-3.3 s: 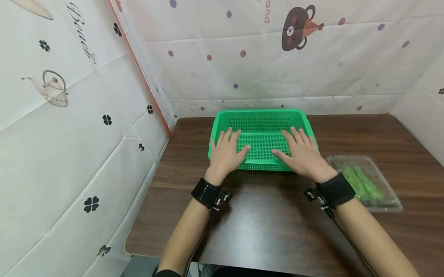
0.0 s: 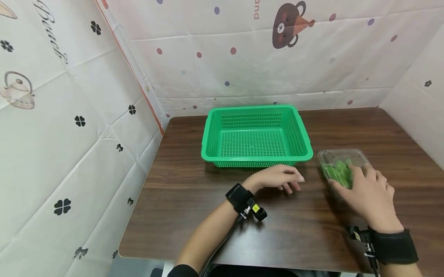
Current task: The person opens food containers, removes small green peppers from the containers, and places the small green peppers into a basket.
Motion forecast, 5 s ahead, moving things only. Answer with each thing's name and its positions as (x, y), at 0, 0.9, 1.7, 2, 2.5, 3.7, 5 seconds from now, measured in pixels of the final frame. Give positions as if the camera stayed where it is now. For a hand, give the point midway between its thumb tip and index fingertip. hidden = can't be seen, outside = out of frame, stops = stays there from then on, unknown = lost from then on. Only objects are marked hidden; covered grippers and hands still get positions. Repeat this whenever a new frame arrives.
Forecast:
left hand: (306, 182) (337, 186) (339, 187) (340, 187) (339, 188) stops
right hand: (345, 173) (343, 178) (344, 179) (344, 178) (343, 181) (344, 182) (347, 190)

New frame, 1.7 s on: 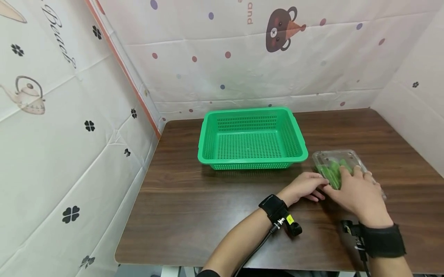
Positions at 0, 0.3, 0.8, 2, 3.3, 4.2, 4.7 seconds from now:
right hand: (338, 178) (338, 177) (337, 179) (338, 181) (342, 188) (341, 179) (340, 179)

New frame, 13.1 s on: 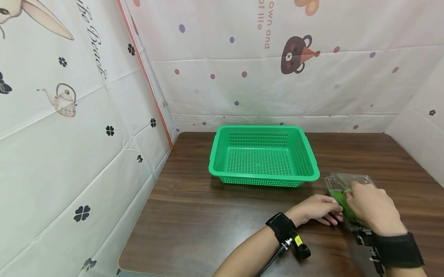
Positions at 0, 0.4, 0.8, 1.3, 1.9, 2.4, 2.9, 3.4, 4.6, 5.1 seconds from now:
right hand: (356, 195) (355, 194) (356, 193) (355, 193) (358, 193) (359, 190) (362, 191) (365, 189) stops

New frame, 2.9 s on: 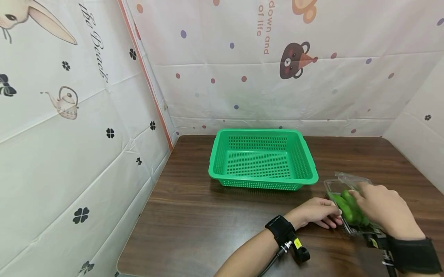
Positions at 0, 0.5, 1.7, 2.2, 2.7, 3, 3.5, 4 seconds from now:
right hand: (360, 194) (363, 192) (366, 191) (365, 193) (365, 194) (366, 193) (367, 190) (373, 190)

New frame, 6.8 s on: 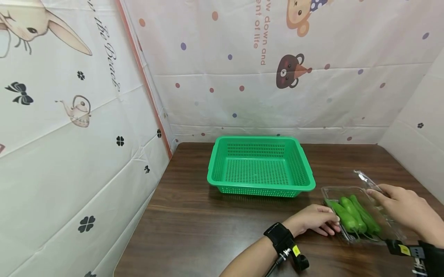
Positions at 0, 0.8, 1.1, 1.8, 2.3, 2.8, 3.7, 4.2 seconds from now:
right hand: (377, 190) (381, 189) (383, 189) (385, 189) (385, 189) (386, 189) (389, 188) (392, 188)

